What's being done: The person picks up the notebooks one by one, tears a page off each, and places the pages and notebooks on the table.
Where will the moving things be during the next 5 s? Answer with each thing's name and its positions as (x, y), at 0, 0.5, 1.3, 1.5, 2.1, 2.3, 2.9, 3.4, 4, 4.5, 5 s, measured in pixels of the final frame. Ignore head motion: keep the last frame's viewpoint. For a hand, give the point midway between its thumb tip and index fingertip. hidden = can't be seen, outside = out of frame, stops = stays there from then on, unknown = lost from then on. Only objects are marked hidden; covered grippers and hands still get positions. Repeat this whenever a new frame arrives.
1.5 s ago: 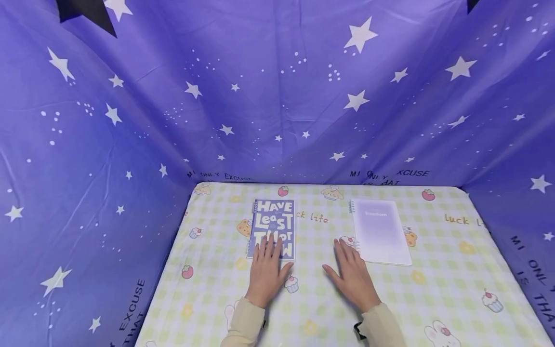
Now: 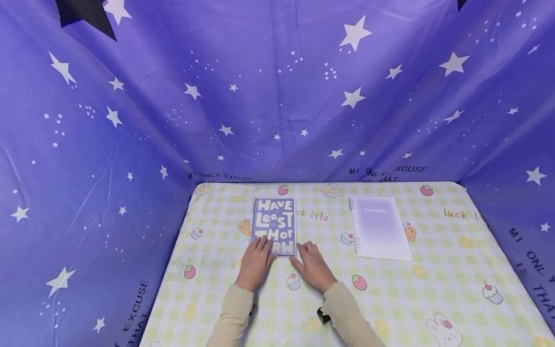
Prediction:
left hand: (280, 248) (281, 250) (280, 249) (280, 247) (279, 245) (279, 245) (277, 242) (274, 242) (267, 241) (261, 236) (251, 233)
right hand: (301, 251) (299, 252) (299, 250) (299, 249) (300, 243) (299, 240) (296, 235) (289, 233) (275, 231) (262, 233) (254, 237)

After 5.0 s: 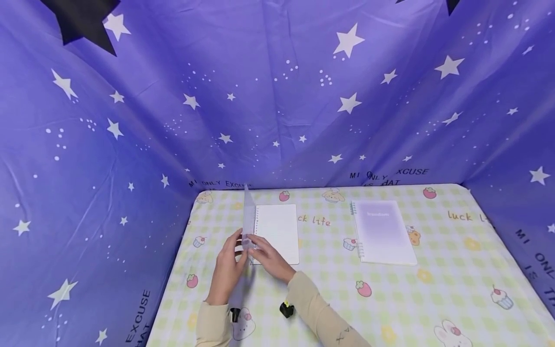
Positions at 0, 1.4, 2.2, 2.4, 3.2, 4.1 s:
purple spiral notebook with large white lettering: (266, 231) (256, 233) (256, 234) stops
left hand: (252, 240) (220, 246) (221, 254) (223, 255) (258, 240) (273, 253)

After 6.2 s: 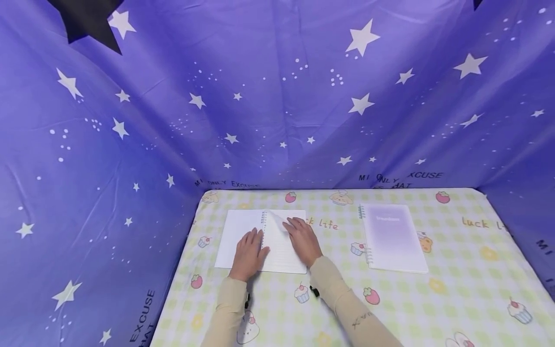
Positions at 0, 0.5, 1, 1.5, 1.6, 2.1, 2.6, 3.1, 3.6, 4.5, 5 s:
left hand: (271, 240) (267, 230) (268, 231) (267, 228) (267, 229) (268, 229) (268, 230) (268, 229) (268, 229) (269, 231) (265, 233)
right hand: (293, 228) (289, 235) (287, 242) (288, 239) (294, 232) (305, 214) (303, 211) (304, 214) (294, 230) (283, 258) (289, 257)

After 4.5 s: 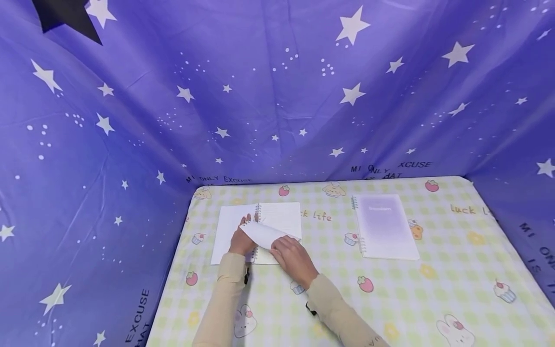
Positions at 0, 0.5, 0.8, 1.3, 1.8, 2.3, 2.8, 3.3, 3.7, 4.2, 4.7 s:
white lined notebook page: (271, 238) (273, 242) (275, 246) (275, 252) (274, 259) (275, 274) (272, 294) (273, 278) (275, 268) (277, 283) (279, 293)
left hand: (263, 226) (259, 228) (261, 246) (267, 252) (264, 244) (263, 245) (268, 246) (253, 249) (255, 268) (260, 283) (263, 296)
right hand: (278, 251) (284, 251) (286, 256) (290, 268) (291, 279) (291, 292) (292, 294) (295, 277) (299, 255) (296, 255) (295, 259)

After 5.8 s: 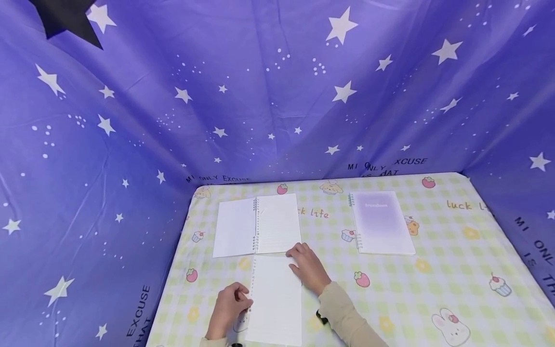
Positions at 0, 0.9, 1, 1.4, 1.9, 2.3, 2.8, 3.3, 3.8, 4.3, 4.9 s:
left hand: (257, 300) (231, 254) (230, 252) (227, 248) (226, 248) (224, 249) (221, 246) (220, 241) (225, 232) (235, 228) (246, 226)
right hand: (294, 261) (268, 249) (266, 248) (260, 245) (253, 249) (253, 249) (253, 248) (251, 246) (249, 244) (249, 239) (251, 233)

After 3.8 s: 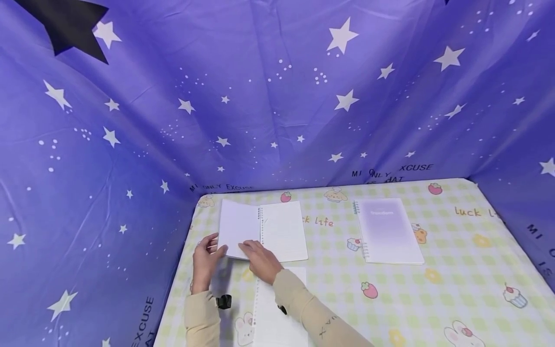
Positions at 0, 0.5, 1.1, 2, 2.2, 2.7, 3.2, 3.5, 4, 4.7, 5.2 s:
purple spiral notebook with large white lettering: (262, 231) (264, 230) (270, 229) (277, 230) (278, 229) stops
left hand: (228, 241) (238, 237) (250, 234) (272, 240) (274, 242) (275, 246) (279, 250) (282, 252) (280, 253) (279, 253) (275, 249)
right hand: (253, 253) (253, 248) (255, 242) (272, 240) (275, 239) (288, 239) (297, 239) (303, 239) (308, 243) (309, 251) (306, 250)

